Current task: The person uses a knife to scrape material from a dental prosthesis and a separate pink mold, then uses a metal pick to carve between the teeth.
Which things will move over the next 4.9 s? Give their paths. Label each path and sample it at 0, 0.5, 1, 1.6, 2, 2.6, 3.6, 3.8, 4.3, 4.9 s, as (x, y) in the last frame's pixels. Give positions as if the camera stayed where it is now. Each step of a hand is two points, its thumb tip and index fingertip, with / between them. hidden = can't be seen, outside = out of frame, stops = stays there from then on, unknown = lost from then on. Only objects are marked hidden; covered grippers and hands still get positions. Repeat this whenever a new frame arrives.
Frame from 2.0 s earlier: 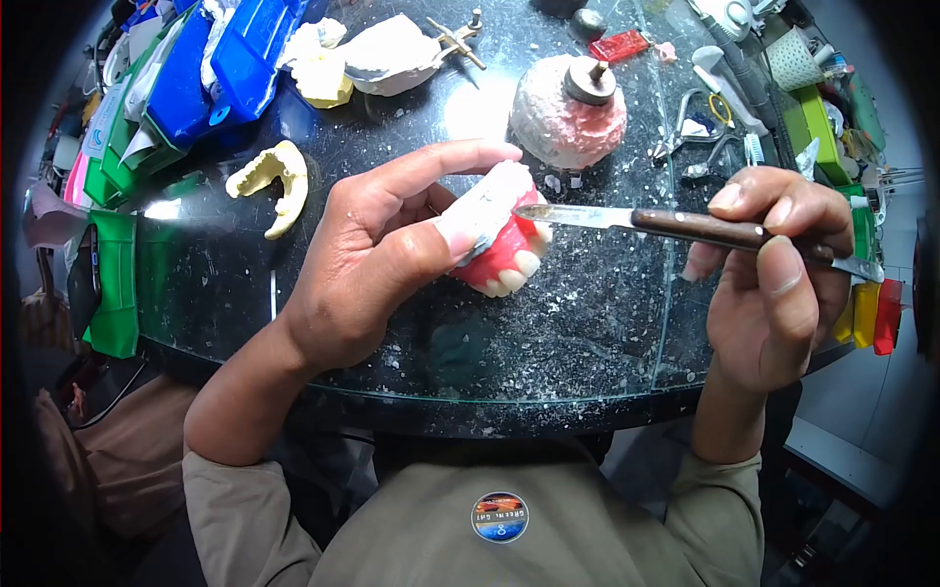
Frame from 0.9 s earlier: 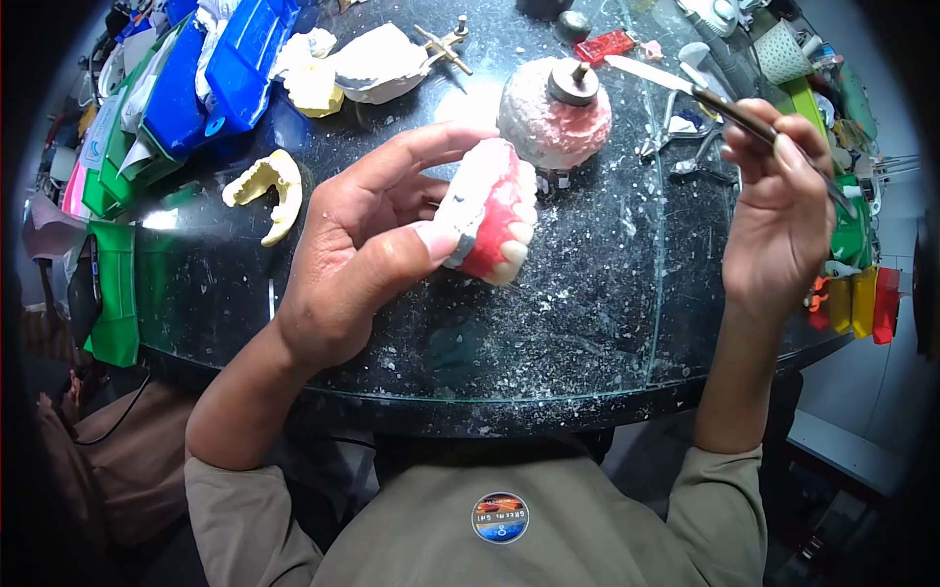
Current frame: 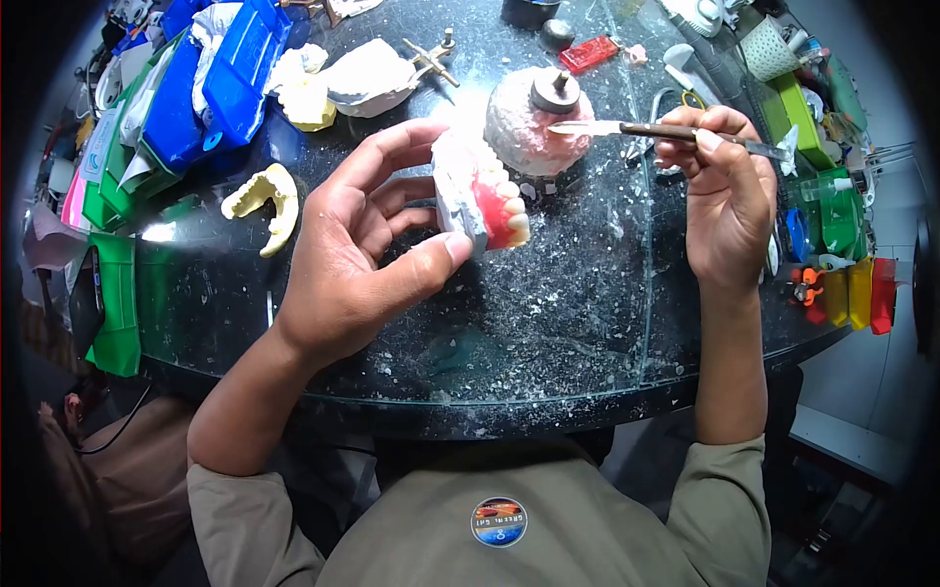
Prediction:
red wax denture on plaster cast: (479, 191) (478, 192) (480, 194) (479, 194) (479, 196) (482, 200) (482, 203) (483, 205) (481, 219) (480, 218)
wooden-handled wax knife: (664, 132) (698, 151) (668, 231) (668, 241) (669, 253) (667, 248) (668, 244) (668, 247) stops
left hand: (460, 245)/(444, 128) (459, 254)/(444, 126) (460, 261)/(440, 125) (460, 261)/(440, 127) (459, 263)/(441, 125) (463, 261)/(446, 131) (461, 262)/(450, 134) (460, 264)/(453, 135) (464, 272)/(470, 146) (466, 271)/(469, 144)
right hand: (717, 138)/(705, 119) (767, 181)/(756, 139) (726, 273)/(745, 213) (727, 284)/(743, 229) (727, 300)/(746, 240) (724, 299)/(742, 244) (727, 299)/(747, 242) (732, 296)/(749, 238) (746, 289)/(755, 222) (746, 295)/(750, 235)

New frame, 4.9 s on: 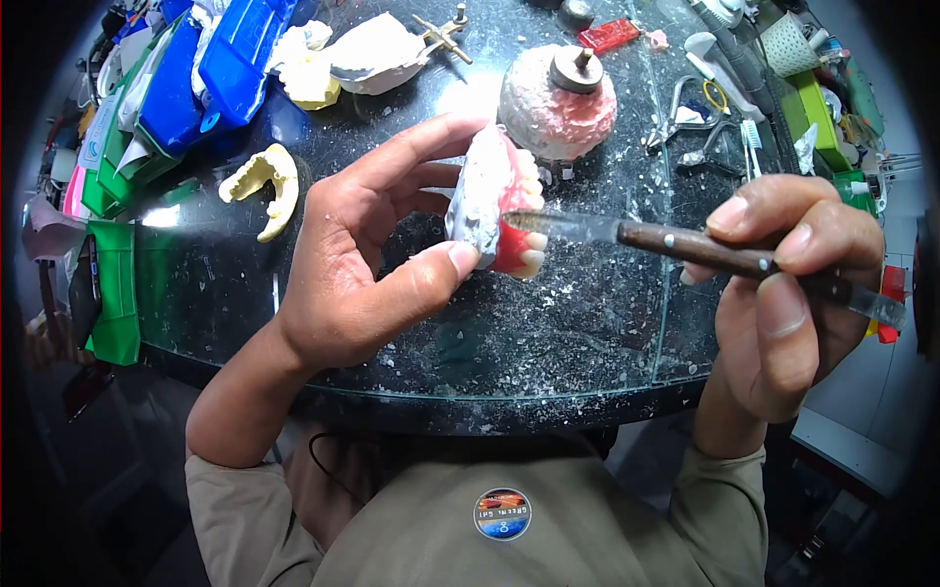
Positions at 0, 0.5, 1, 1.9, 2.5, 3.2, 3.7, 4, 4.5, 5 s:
wooden-handled wax knife: (702, 251) (705, 248) (710, 229) (732, 99) (716, 110) (698, 121) (735, 101) (706, 204) (698, 210) (699, 193)
left hand: (479, 263)/(483, 122) (470, 265)/(478, 121) (469, 265)/(477, 120) (460, 243)/(476, 123) (453, 234)/(472, 118) (455, 229)/(476, 117) (463, 237)/(483, 120) (465, 240)/(487, 126) (458, 244)/(491, 130) (456, 248)/(492, 127)
right hand: (784, 305)/(795, 241) (785, 301)/(796, 229) (787, 284)/(791, 208) (800, 140)/(785, 104) unknown

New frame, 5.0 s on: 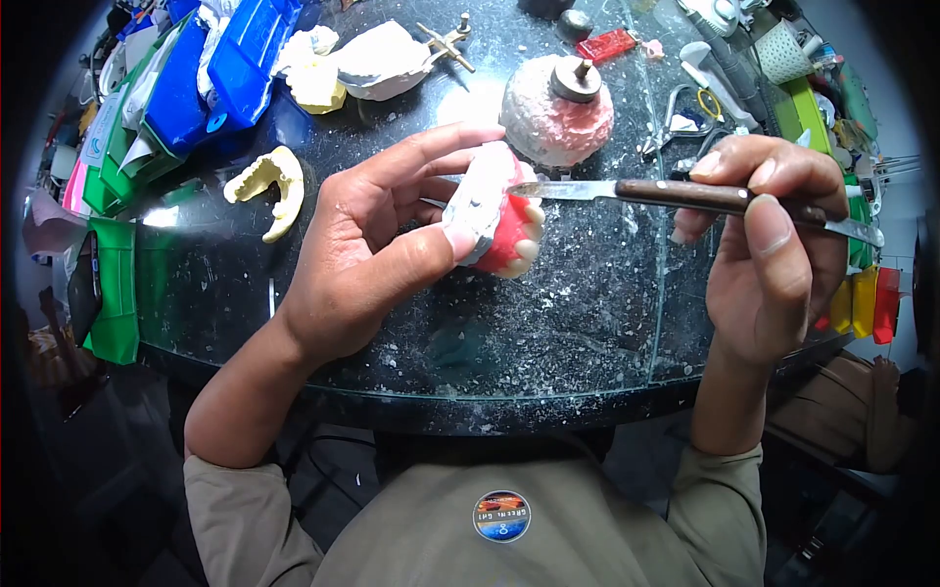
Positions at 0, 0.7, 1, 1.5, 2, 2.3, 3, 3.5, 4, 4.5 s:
red wax denture on plaster cast: (493, 208) (496, 207) (495, 205) (496, 207) (495, 206) (489, 197) (473, 174) (479, 172) (492, 173) (491, 175)
wooden-handled wax knife: (690, 195) (695, 204) (697, 192) (692, 206) (715, 164) (710, 99) (689, 126) (705, 113) (725, 98) (722, 97)
left hand: (464, 246)/(495, 134) (464, 247)/(489, 128) (461, 249)/(489, 131) (463, 247)/(488, 129) (463, 244)/(488, 128) (452, 226)/(480, 119) (433, 189)/(466, 116) (443, 197)/(463, 107) (464, 220)/(472, 113) (465, 227)/(471, 117)
right hand: (773, 223)/(758, 170) (784, 226)/(766, 174) (781, 222)/(768, 167) (774, 248)/(765, 187) (797, 206)/(783, 148) (769, 129)/(755, 100) (739, 137)/(724, 113) unknown

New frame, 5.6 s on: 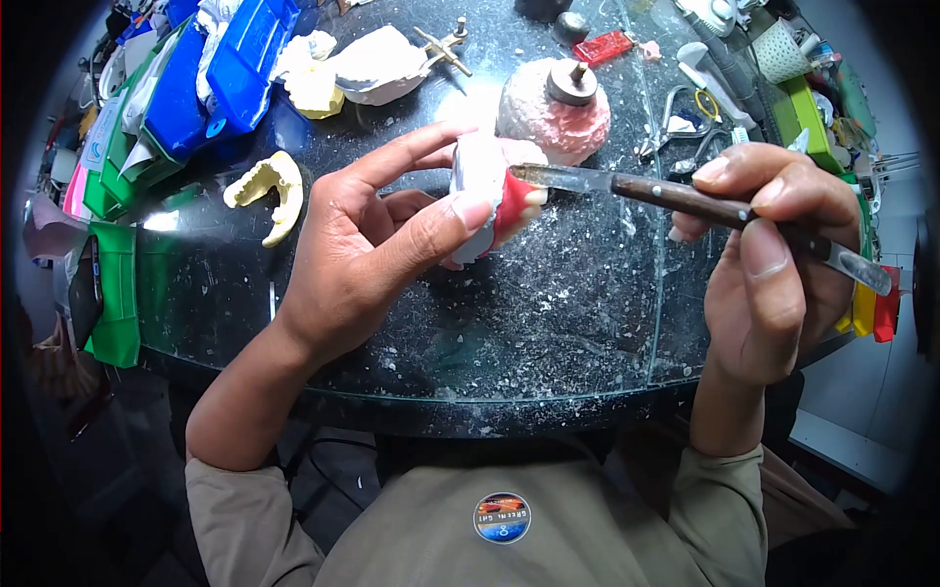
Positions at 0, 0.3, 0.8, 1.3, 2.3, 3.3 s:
red wax denture on plaster cast: (493, 194) (487, 182) (490, 181) (488, 172) (485, 175) (477, 165)
wooden-handled wax knife: (693, 204) (718, 99) (714, 99) (721, 108) hidden (697, 129)
left hand: (472, 210)/(472, 130) (461, 200)/(464, 133) (470, 224)/(463, 129) (468, 227)/(459, 124) (467, 220)/(455, 119) (453, 199)/(441, 111)
right hand: (771, 241)/(774, 181) (778, 131)/(769, 99) (770, 128)/(763, 98) (775, 151)/(765, 109) unknown

